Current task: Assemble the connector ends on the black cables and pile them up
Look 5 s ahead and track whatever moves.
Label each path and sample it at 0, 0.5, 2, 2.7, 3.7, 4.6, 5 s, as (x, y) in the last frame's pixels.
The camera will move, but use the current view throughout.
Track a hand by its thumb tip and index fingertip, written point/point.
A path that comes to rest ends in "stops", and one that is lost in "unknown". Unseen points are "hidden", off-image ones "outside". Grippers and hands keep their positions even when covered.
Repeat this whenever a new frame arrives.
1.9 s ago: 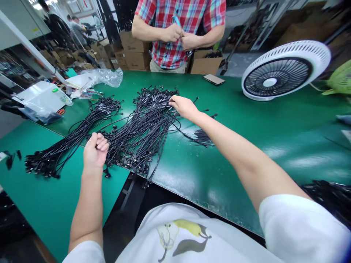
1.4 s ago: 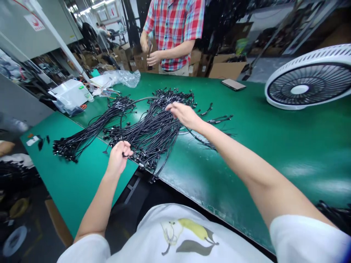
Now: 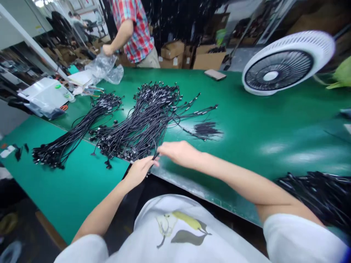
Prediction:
black cable with connectors: (156, 155) (157, 139) (169, 158) (169, 167) (182, 170) (189, 168) (187, 169)
left hand: (150, 158)/(154, 157) (136, 144)/(140, 148) (164, 157)/(168, 168) (167, 164)/(170, 176) (185, 174)/(182, 179) (188, 173)/(187, 177) (188, 174)/(186, 177)
right hand: (163, 156)/(163, 156) (190, 144)/(184, 141) (171, 151)/(172, 157) (176, 152)/(172, 159) (183, 147)/(184, 156) (190, 148)/(189, 155) (187, 149)/(185, 158)

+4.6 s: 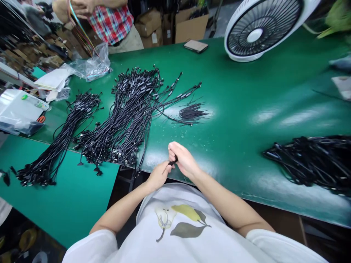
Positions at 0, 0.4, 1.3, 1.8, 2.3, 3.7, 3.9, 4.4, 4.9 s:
black cable with connectors: (173, 161) (171, 162) (152, 148) (155, 148) (155, 167) (156, 149) (150, 167) (162, 159) (180, 152)
black twist tie: hidden hidden (166, 129) (154, 156) (153, 168) (157, 150) (150, 166) (162, 160) (181, 155)
left hand: (174, 166)/(173, 170) (174, 167)/(173, 169) (153, 154)/(157, 155) (155, 154)/(159, 148) (161, 165)/(156, 167) (156, 161)/(161, 164) (143, 152)/(161, 157) (164, 162)/(171, 156) (188, 163)/(188, 143)
right hand: (169, 142)/(171, 148) (167, 143)/(167, 151) (166, 127)/(164, 128) (158, 159)/(157, 159) (158, 169)/(157, 166) (155, 150)/(161, 155) (152, 165)/(158, 170) (163, 158)/(166, 166) (184, 160)/(181, 151)

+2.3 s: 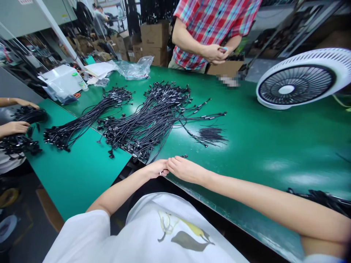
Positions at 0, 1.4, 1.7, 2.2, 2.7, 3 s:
black cable with connectors: (169, 167) (177, 150) (166, 164) (181, 160) (198, 160) (208, 175)
black twist tie: (167, 167) (177, 151) (167, 163) (181, 161) (198, 164) (209, 176)
left hand: (176, 167)/(169, 167) (175, 160)/(178, 165) (167, 147)/(179, 159) (184, 162)/(189, 161) (205, 172)/(208, 156) (217, 161)/(218, 164)
right hand: (172, 169)/(171, 167) (175, 152)/(177, 158) (170, 162)/(172, 170) (183, 159)/(182, 168) (199, 170)/(198, 162) (207, 182)/(207, 183)

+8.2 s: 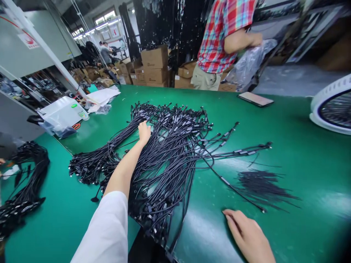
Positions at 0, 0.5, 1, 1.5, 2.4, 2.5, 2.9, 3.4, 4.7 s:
black cable with connectors: hidden hidden hidden hidden (171, 169) (170, 172) (188, 175) (159, 203) outside
left hand: (151, 127)/(150, 123) (167, 130)/(166, 125) (170, 175)/(170, 169) (162, 212)/(162, 210) (161, 182)/(162, 182) (157, 180)/(158, 181) (150, 210)/(150, 201) outside outside
right hand: (226, 217)/(223, 215) (227, 217)/(223, 215) (229, 219)/(222, 216) (198, 210)/(191, 204) (186, 167)/(180, 163) (179, 165)/(177, 165) (243, 184)/(203, 166) unknown

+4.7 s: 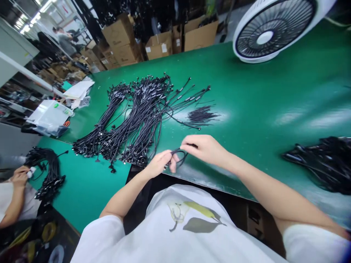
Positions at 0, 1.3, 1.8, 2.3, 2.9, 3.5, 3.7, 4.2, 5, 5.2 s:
black cable with connectors: (178, 154) (185, 157) (186, 164) (182, 148) (188, 152) (186, 164) (187, 164) (187, 159) (192, 152) (184, 154)
black twist tie: hidden hidden hidden (207, 118) (196, 145) hidden hidden hidden (192, 153) (192, 153)
left hand: (173, 152)/(177, 157) (185, 156)/(186, 165) (187, 166)/(184, 172) (181, 152)/(180, 159) (192, 155)/(190, 152) (189, 165)/(181, 164) (189, 166)/(181, 166) (191, 159)/(187, 161) (190, 159)/(185, 166) (192, 158)/(187, 166)
right hand: (181, 150)/(182, 153) (182, 139)/(178, 141) (187, 167)/(190, 168) (207, 122)/(206, 123) (200, 145)/(198, 145) (184, 174)/(182, 169) (184, 171)/(183, 167) (182, 162)/(186, 163) (190, 152)/(190, 156) (188, 158)/(188, 161)

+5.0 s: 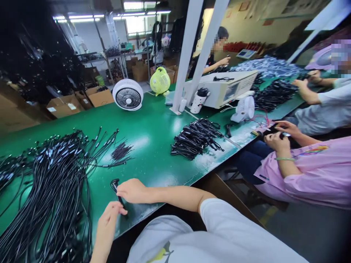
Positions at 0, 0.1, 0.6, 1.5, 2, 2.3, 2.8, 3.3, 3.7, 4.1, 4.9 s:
black cable with connectors: (118, 194) (112, 201) (117, 199) (117, 191) (134, 190) (187, 134) hidden hidden hidden hidden hidden
black cable with connectors: hidden hidden hidden hidden hidden hidden hidden (37, 216) (29, 240) outside outside
left hand: (116, 203)/(118, 214) (118, 200)/(120, 212) (121, 196)/(127, 190) (110, 186)/(112, 177) (127, 180)/(125, 175) (109, 196)/(106, 188) (82, 216)/(75, 207) (24, 245)/(28, 242) outside outside outside
right hand: (117, 195)/(121, 198) (119, 202)/(121, 205) (121, 198)/(120, 193) (122, 196)/(116, 186) (130, 192)/(129, 191) (178, 139)/(182, 139) unknown

